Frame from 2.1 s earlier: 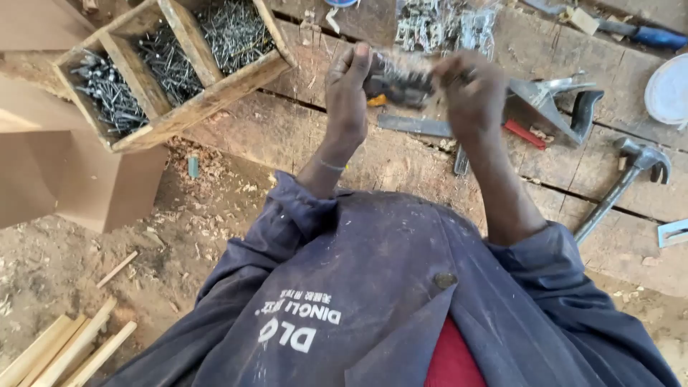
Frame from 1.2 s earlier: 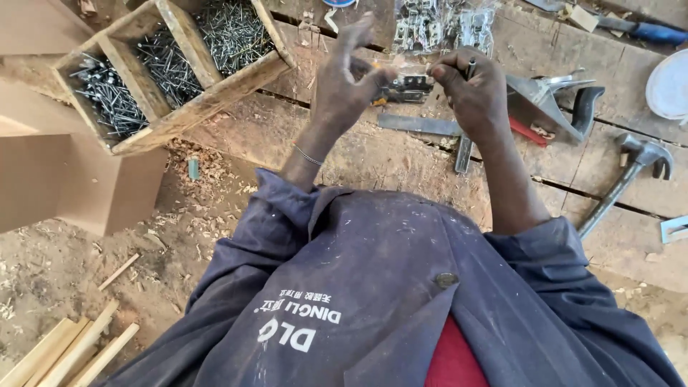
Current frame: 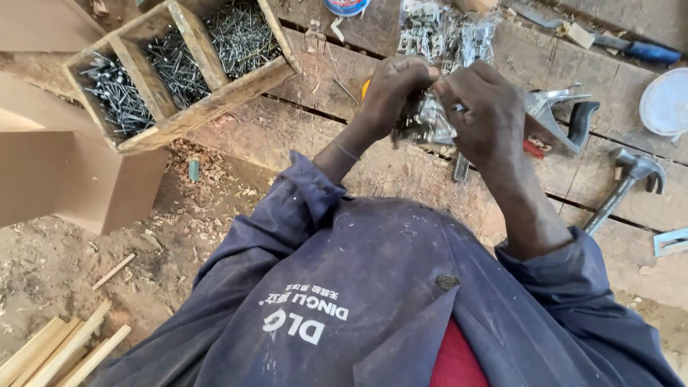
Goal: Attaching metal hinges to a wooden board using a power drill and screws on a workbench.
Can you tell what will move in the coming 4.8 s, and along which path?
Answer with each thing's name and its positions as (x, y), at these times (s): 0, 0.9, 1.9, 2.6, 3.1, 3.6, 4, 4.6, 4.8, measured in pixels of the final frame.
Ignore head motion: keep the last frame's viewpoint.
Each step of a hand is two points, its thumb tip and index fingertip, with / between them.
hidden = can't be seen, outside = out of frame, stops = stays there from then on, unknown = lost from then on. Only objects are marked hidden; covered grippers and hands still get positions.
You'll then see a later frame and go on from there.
clear plastic hinge bag: (426, 116) (409, 85) (370, 76) (402, 80) (406, 67) (406, 67) (403, 57) (405, 59) (396, 51)
flat metal blade: (534, 16) (534, 16) (534, 16) hidden hidden (412, 78) (410, 79) (433, 52) (420, 75)
left hand: (434, 71)/(419, 90) (403, 60)/(399, 78) (354, 61)/(351, 57) (392, 74)/(384, 66) (391, 55)/(389, 65) (392, 58)/(393, 63) (393, 56)/(393, 61) (390, 63)/(392, 72) (386, 50)/(387, 65)
right hand: (444, 83)/(454, 99) (440, 40)/(441, 49) (529, 39)/(513, 61) (555, 13)/(548, 1) (442, 73)/(442, 53) (425, 91)/(418, 92) (414, 100)/(409, 97) (443, 72)/(427, 81) (419, 80)/(400, 97)

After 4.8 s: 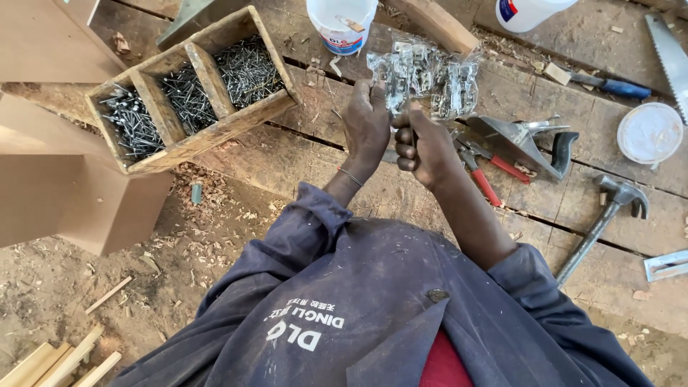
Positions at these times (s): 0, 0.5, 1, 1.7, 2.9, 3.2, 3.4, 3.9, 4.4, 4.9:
clear plastic hinge bag: (391, 84) (403, 95) (416, 78) (417, 92) (414, 90) (412, 103) (416, 109) (419, 75) (401, 57) (394, 70)
flat metal blade: (413, 105) (413, 98) (431, 75) (427, 105) (498, 81) stops
left hand: (382, 84)/(384, 97) (402, 95)/(394, 105) (400, 79)/(396, 87) (399, 76)/(397, 85) (406, 73)/(407, 90) (433, 79)/(421, 76) (420, 81)/(413, 84) (373, 70)/(358, 80) (391, 60)/(379, 61) (362, 65)/(358, 46)
right hand: (412, 110)/(395, 124) (421, 96)/(409, 112) (445, 73)/(430, 94) (438, 108)/(424, 138) (433, 57)/(433, 68) (429, 70)/(430, 82) (431, 71)/(430, 80) (511, 71)/(510, 66) (424, 73)/(420, 21) (443, 42)/(454, 31)

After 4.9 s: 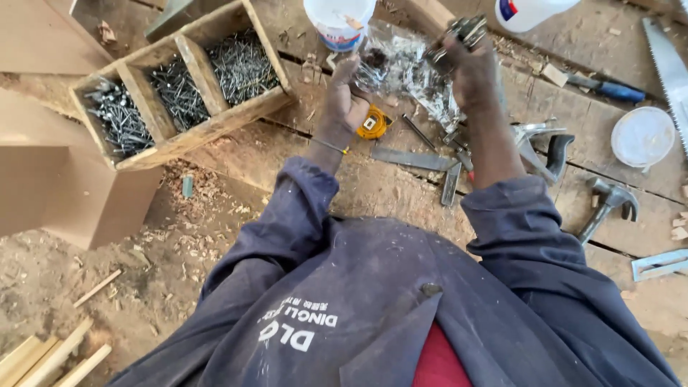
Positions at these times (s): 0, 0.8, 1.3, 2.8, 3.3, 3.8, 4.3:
clear plastic hinge bag: (392, 67) (383, 76) (369, 116) (329, 69) (300, 21) (292, 58) (292, 58)
metal cabinet hinge: (460, 37) (434, 66) stops
left hand: (359, 60)/(356, 41) (371, 58)/(376, 52) (370, 83)/(371, 84) (334, 85)/(318, 80) (307, 20)/(289, 12) (403, 105)/(401, 93) (395, 116)/(400, 108)
right hand: (443, 39)/(454, 28) (395, 104)/(381, 108) (361, 146)/(361, 145) (437, 88)/(427, 91) (429, 110)/(436, 90) (408, 103)/(410, 87) (396, 116)/(397, 119)

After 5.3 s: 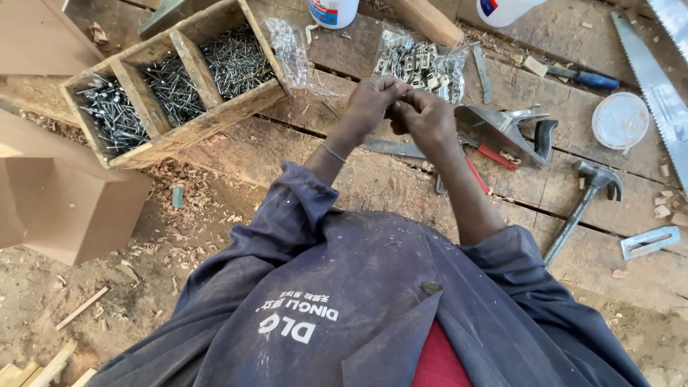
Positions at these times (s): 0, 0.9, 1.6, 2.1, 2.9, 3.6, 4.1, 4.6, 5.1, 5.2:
clear plastic hinge bag: (290, 56) (290, 56) (290, 56) (290, 56) (290, 56) (305, 23) (400, 3) outside (600, 89) (617, 105)
wooden three-compartment nail box: (175, 88) (175, 88) (175, 88) (175, 88) (163, 96) (149, 87) (159, 40) (186, 13) (121, 36) (121, 36)
tiny clear screw packet: (396, 95) (381, 105) hidden hidden (339, 180) stops
handful of small dark screws: hidden hidden (389, 126) (387, 128) hidden hidden hidden hidden (254, 108) (300, 110)
left hand: (401, 86)/(405, 90) (386, 93)/(396, 97) (379, 87)/(407, 106) (388, 107)/(401, 113) (182, 125)/(207, 137) (186, 117)/(182, 135) (209, 53)/(210, 65) (194, 1)/(183, 8) (259, 86)/(257, 82) (297, 92)/(303, 79)
right hand: (397, 106)/(394, 110) (376, 121)/(385, 127) (398, 116)/(398, 110) (413, 107)/(413, 104) (270, 109)/(258, 44) outside/(334, 4) outside outside (558, 50)/(544, 42) (425, 96)/(408, 82)

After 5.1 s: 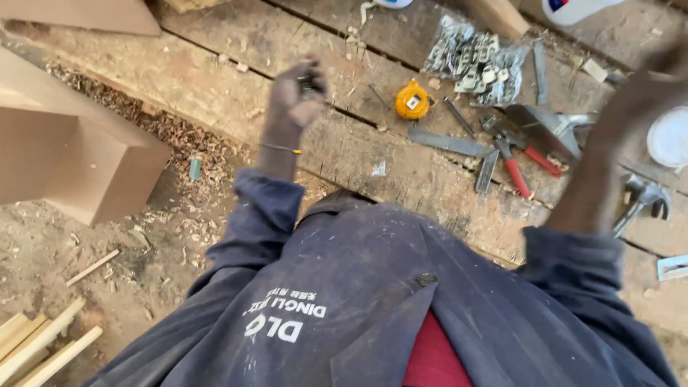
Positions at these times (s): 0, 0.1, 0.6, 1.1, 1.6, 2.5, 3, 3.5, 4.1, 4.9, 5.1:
clear plastic hinge bag: (660, 105) (674, 123) (674, 123) (674, 123) (674, 123) (674, 123) (674, 123) (674, 123) (674, 123) hidden hidden
handful of small dark screws: (305, 85) (350, 92) (381, 121) (411, 149) (408, 149) (469, 177) (494, 202) hidden hidden hidden (580, 200)
left hand: (314, 62)/(312, 57) (352, 73)/(358, 60) (410, 112)/(418, 98) (419, 134)/(427, 127) (416, 132)/(429, 131) (478, 167)/(491, 163) (505, 188)/(517, 186) (496, 217)/(502, 213) (468, 197)/(470, 191) (590, 211)/(588, 208) (591, 186)/(596, 183)
right hand: (635, 57)/(622, 47) (489, 91)/(474, 74) (398, 144)/(398, 133) (418, 183)/(422, 188) (474, 192)/(472, 189) (587, 222)/(582, 216) (655, 242)/(645, 237) (572, 198)/(563, 194) (555, 197)/(550, 181) (663, 244)/(656, 231) outside

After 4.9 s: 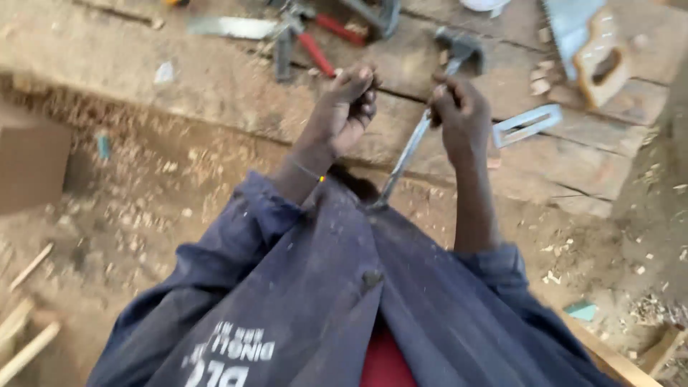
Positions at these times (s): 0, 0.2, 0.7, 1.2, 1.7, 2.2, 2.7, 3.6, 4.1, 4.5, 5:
handful of small dark screws: hidden (391, 77) (408, 73) (426, 69) (446, 65) (446, 65) (446, 65) hidden hidden hidden hidden
small hand saw with brown handle: hidden hidden hidden hidden outside (557, 97) outside hidden hidden hidden hidden
wooden toolbox lid: hidden hidden hidden hidden (659, 66) (659, 66) (659, 66) (542, 81) (590, 55) (590, 44) (592, 45)
yellow and black cordless drill: hidden hidden hidden hidden hidden hidden hidden hidden (635, 40) (543, 58) (602, 102)
left hand: (364, 76)/(365, 75) (393, 58)/(398, 54) (424, 60)/(432, 60) (441, 70)/(447, 53) (675, 59)/(659, 42) (682, 124)/(659, 113) (580, 137)/(562, 152) (550, 156)/(529, 171) (599, 119)/(582, 106) (593, 101)/(572, 96) (597, 99)/(583, 111)
right hand: (439, 97)/(436, 85) (508, 176)/(502, 163) (580, 241)/(570, 229) (631, 186)/(618, 177) outside (555, 140)/(553, 141) outside (579, 100)/(577, 93) (612, 62)/(603, 59) (548, 79)/(552, 71) (585, 122)/(571, 126)

